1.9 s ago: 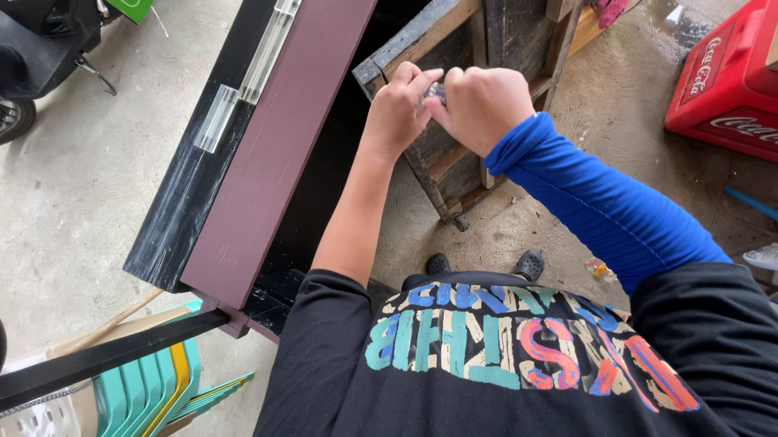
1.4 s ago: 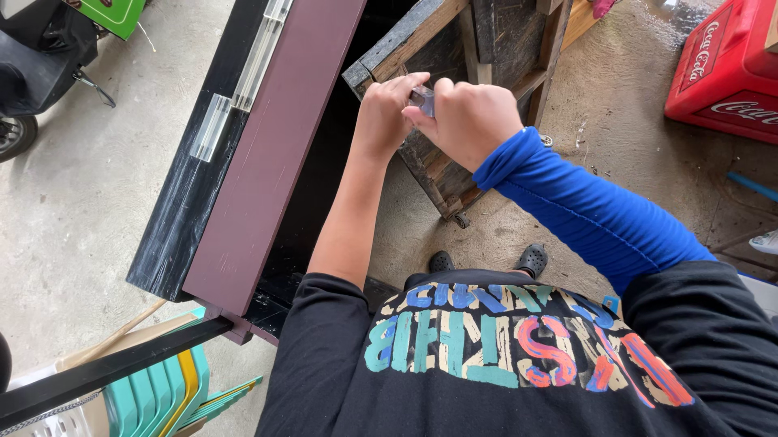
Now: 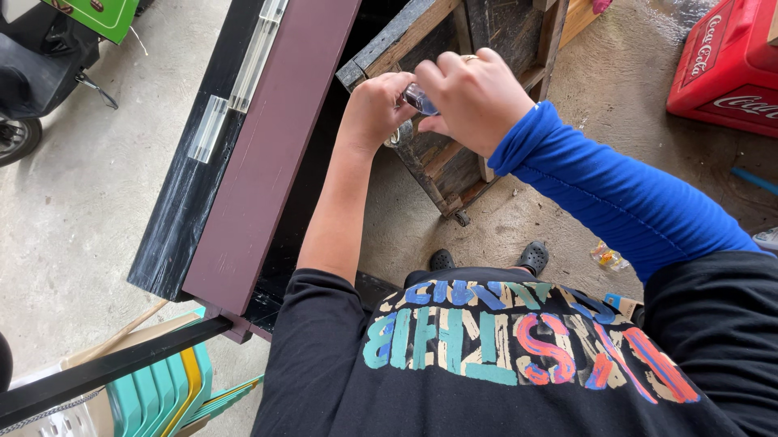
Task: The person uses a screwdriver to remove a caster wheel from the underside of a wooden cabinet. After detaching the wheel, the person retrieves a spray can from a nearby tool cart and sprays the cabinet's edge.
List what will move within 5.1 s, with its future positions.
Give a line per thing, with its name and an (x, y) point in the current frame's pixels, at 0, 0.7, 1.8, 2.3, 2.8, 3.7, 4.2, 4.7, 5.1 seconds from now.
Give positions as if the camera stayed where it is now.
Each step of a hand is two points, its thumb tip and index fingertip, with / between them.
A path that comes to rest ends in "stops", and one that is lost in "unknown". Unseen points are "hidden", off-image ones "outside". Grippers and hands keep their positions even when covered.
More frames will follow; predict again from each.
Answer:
clear-handled screwdriver: (417, 98) (400, 106) hidden (415, 83) (419, 87) (413, 96) (418, 77) (416, 84) (394, 103)
left hand: (415, 107)/(414, 85) (413, 101)/(406, 87) (421, 81)/(423, 65) (416, 93)/(421, 60) (418, 93)/(416, 62) (422, 99)/(420, 68) (416, 99)/(411, 58) (413, 96)/(408, 66) (408, 100)/(403, 68)
right hand: (420, 129)/(439, 91) (409, 123)/(422, 94) (428, 98)/(421, 79) (425, 100)/(435, 80) (413, 115)/(443, 84) (425, 117)/(430, 90) (438, 100)/(403, 86) (397, 91)/(434, 76) (394, 106)/(409, 83)

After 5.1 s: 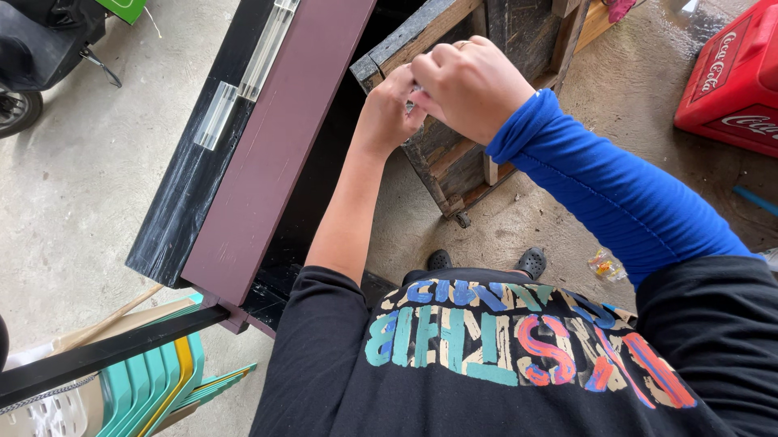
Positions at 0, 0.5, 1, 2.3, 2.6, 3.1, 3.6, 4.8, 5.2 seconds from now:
clear-handled screwdriver: (415, 97) (431, 79) (439, 61) (412, 77) (433, 69) (446, 50) (385, 21) (411, 42) (454, 41)
left hand: (425, 95)/(423, 63) (440, 85)/(431, 58) (441, 70)/(431, 49) (430, 84)/(426, 59) (430, 79)/(424, 52) (451, 65)/(442, 44) (402, 35)/(380, 15) (415, 67)/(385, 48) (411, 83)/(405, 77)
right hand: (414, 100)/(431, 78) (425, 93)/(446, 70) (429, 79)/(455, 50) (414, 70)/(403, 10) (418, 81)/(445, 60) (428, 69)/(452, 34) (390, 40)/(395, 10) (390, 57)/(390, 26) (448, 59)/(450, 21)

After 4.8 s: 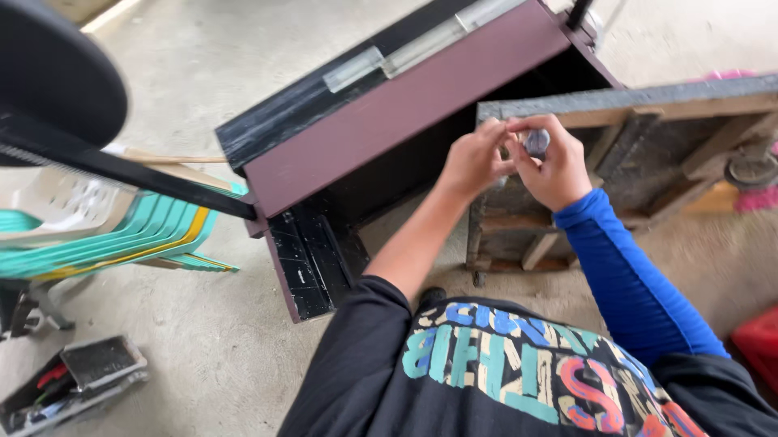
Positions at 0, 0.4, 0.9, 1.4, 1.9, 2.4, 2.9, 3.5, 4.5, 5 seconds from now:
clear-handled screwdriver: (534, 142) (567, 164) (586, 228) (593, 277) (604, 280) (610, 286) (610, 289) (608, 272) outside outside
left hand: (525, 157)/(512, 129) (514, 163)/(512, 155) (499, 154)/(500, 153) (482, 148)/(473, 148) (455, 131)/(443, 149) (447, 128)/(435, 152) (457, 137)/(448, 134) (493, 155)/(493, 167) (555, 345)/(553, 357) (535, 321)/(508, 333)
right hand: (511, 142)/(526, 121) (553, 173)/(573, 148) (576, 243)/(591, 216) (590, 286)/(602, 266) (598, 286)/(610, 270) (606, 293)/(617, 277) (607, 296)/(618, 279) (607, 274)/(616, 265) (594, 435)/(601, 434) outside

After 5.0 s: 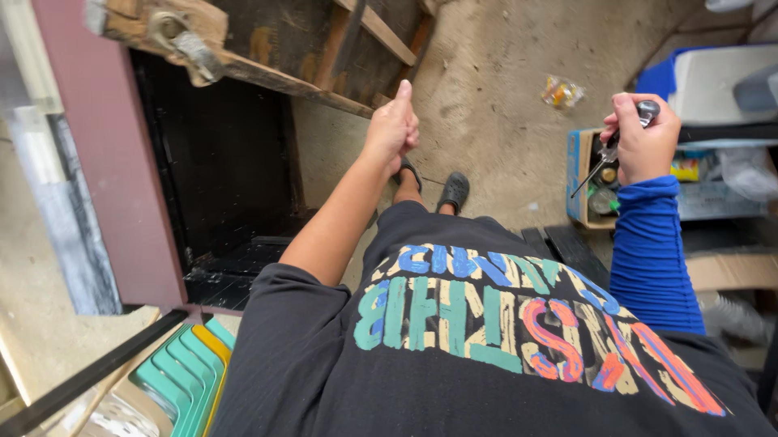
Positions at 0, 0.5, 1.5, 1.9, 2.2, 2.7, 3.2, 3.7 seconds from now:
clear-handled screwdriver: (617, 142) (510, 81) (341, 56) (324, 49) (328, 44) (331, 36) (335, 22) (432, 28)
left hand: (406, 86)/(405, 119) (335, 84)/(354, 94) (274, 59)/(248, 67) (276, 76)/(247, 77) (274, 73)/(248, 81) (262, 68)/(260, 78) (314, 83)/(329, 92) (362, 43)/(361, 49)
right hand: (620, 99)/(617, 103) (515, 62)/(520, 64) (374, 69)/(361, 51) (354, 60)/(337, 47) (361, 53)/(343, 41) (367, 42)/(346, 33) (372, 26)/(351, 25) (443, 66)/(428, 47)

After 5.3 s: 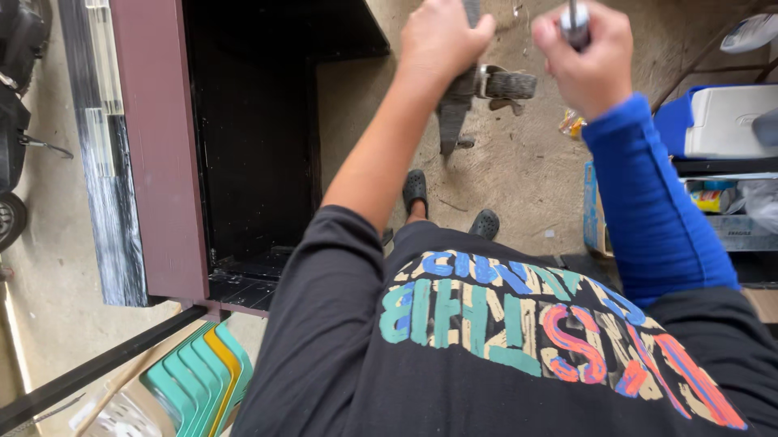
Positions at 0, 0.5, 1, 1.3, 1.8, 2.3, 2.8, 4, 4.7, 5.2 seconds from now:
clear-handled screwdriver: (574, 19) outside (574, 9) (551, 43) (619, 9) (643, 5) (590, 216) (521, 330) (506, 328) (503, 251)
wooden platform with caster wheels: (462, 67) (514, 27) (526, 32) (531, 36) (570, 7) outside (571, 138) (509, 203) (501, 181) (498, 162)
left hand: (485, 20)/(452, 26) (537, 54)/(499, 51) outside outside outside outside (481, 212)/(485, 173) (461, 325)/(468, 302) (450, 323)/(459, 305) (461, 237)/(465, 234)
right hand: (540, 34)/(544, 49) outside (534, 49)/(606, 13) (534, 87)/(597, 37) (613, 53)/outside (649, 28)/outside (627, 219)/(627, 189) (539, 330)/(530, 310) (519, 333)/(509, 307) (512, 238)/(505, 232)

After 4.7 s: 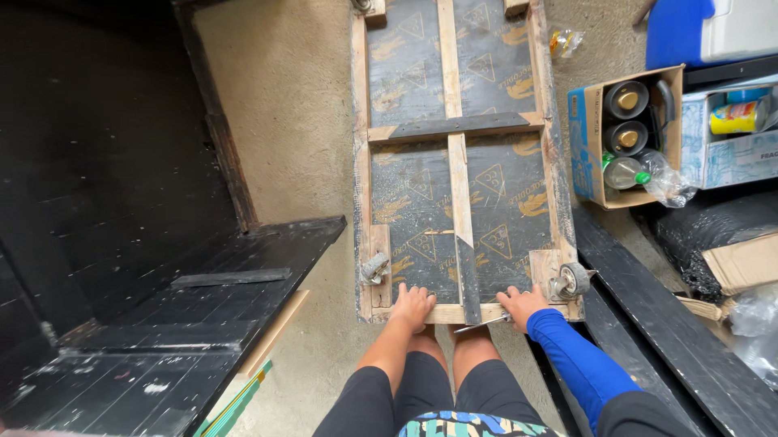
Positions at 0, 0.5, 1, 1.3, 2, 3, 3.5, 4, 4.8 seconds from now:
clear-handled screwdriver: (492, 322) (475, 222) (466, 203) (495, 222) (526, 323) hidden hidden hidden hidden
wooden platform with caster wheels: (455, 131) (445, 102) (450, 118) (494, 117) (494, 117) hidden hidden hidden hidden
left hand: (423, 325)/(430, 299) (421, 211)/(425, 206) (419, 199)/(420, 198) (424, 206)/(419, 209) (514, 324)/(529, 310) outside outside outside outside
right hand: (510, 325)/(493, 293) (485, 203)/(474, 197) (465, 186)/(463, 186) (492, 217)/(498, 212) (503, 341)/(513, 324) outside outside outside outside

